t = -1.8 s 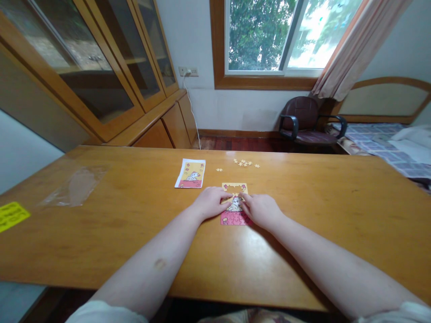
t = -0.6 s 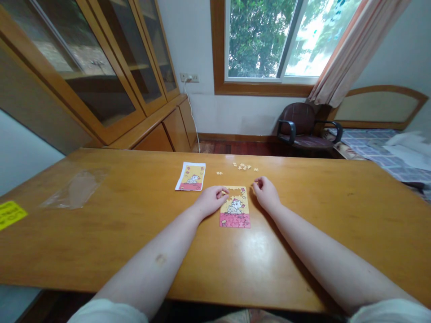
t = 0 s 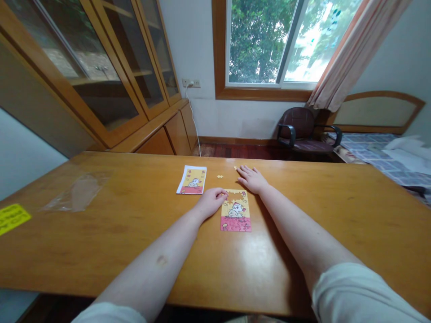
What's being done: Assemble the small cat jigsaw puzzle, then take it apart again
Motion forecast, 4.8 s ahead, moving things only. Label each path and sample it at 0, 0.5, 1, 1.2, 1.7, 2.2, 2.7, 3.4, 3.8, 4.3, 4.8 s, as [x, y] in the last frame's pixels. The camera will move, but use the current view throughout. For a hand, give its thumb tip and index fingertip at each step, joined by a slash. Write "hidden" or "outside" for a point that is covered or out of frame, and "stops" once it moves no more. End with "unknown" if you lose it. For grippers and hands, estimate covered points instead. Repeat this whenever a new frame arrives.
small yellow puzzle piece: hidden hidden hidden hidden hidden hidden [249, 188] [241, 197] [237, 201] [242, 204] [243, 203]
right hand: [238, 178]/[237, 169] [246, 185]/[245, 175] [253, 183]/[250, 182] [252, 185]/[248, 185] [247, 186]/[244, 186] [247, 187]/[248, 186] [249, 190]/[250, 188] [242, 200]/[241, 199] [240, 205]/[238, 202] [243, 208]/[241, 208] [250, 223]/[245, 206]

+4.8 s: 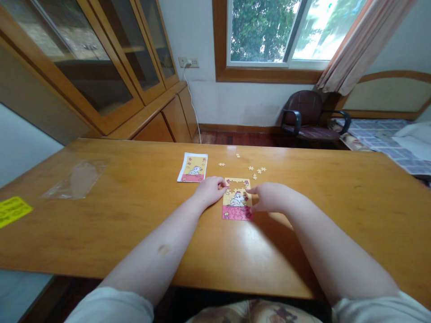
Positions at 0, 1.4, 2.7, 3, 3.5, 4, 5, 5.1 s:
small yellow puzzle piece: [245, 191] [232, 190] stops
small yellow puzzle piece: [255, 177] [255, 177] [255, 177] [254, 177] [254, 177] [253, 179] [235, 190] [233, 190]
right hand: [253, 211]/[247, 194] [227, 211]/[236, 196] [228, 204]/[234, 197] [244, 182]/[245, 182] [256, 177]/[256, 179] [254, 181]/[254, 183] [236, 195]/[235, 195] [235, 196]/[233, 196]

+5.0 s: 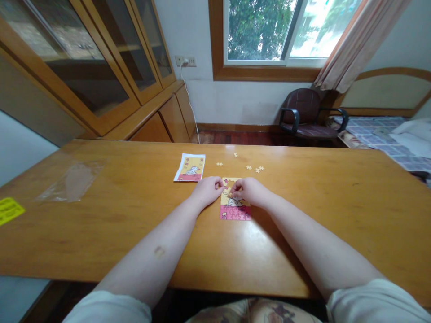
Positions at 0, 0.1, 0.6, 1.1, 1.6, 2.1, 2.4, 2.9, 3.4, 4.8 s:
right hand: [234, 195]/[232, 195] [233, 196]/[231, 196] [240, 205]/[239, 199] [225, 216]/[231, 194] [224, 206]/[231, 188] [223, 204]/[229, 187] [225, 201]/[232, 185] [225, 200]/[233, 187] [250, 176]/[250, 172] [260, 174]/[257, 173]

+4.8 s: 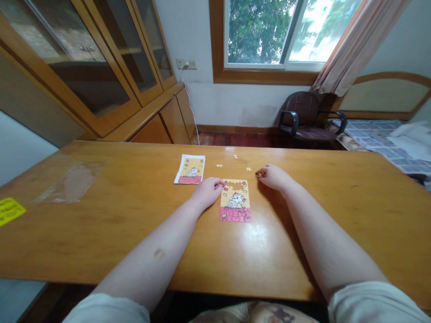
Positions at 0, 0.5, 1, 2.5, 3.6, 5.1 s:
small yellow puzzle piece: [257, 173] [257, 177] [256, 180] [235, 186] [230, 186] [229, 184]
right hand: [260, 176]/[257, 175] [260, 180]/[259, 180] [258, 183]/[258, 180] [236, 192]/[236, 188] [227, 205]/[232, 189] [225, 197]/[232, 186]

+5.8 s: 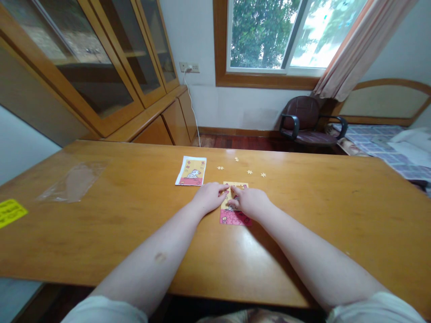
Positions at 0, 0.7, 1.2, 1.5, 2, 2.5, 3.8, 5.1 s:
small yellow puzzle piece: [220, 168] [220, 168] [219, 169] [232, 172] [255, 186] [249, 187] [244, 190] [245, 190]
right hand: [227, 200]/[233, 190] [229, 190]/[233, 189] [220, 169]/[219, 170] [235, 173]/[233, 174] [256, 189]/[255, 187] [249, 189]/[249, 187] [245, 197]/[243, 191] [246, 192]/[244, 188]

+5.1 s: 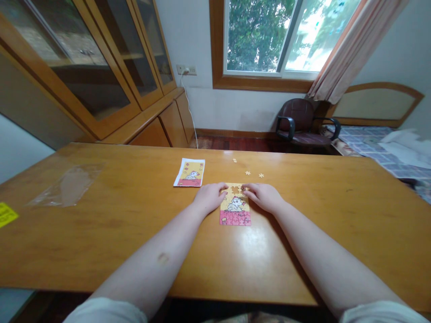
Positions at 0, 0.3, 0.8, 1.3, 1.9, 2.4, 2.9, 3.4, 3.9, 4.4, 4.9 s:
small yellow puzzle piece: [261, 175] [261, 175] [261, 175] [261, 175] [261, 175] [261, 175] [261, 175] [261, 176] [258, 181] [245, 188] [242, 188]
right hand: [245, 193]/[242, 188] [245, 189]/[241, 186] [242, 190]/[239, 188] [244, 192]/[241, 192] [248, 194]/[242, 192] [246, 195]/[241, 194] [263, 179]/[258, 175] [262, 179]/[261, 178] [258, 183]/[258, 183] [248, 191]/[245, 188] [244, 192]/[242, 187]

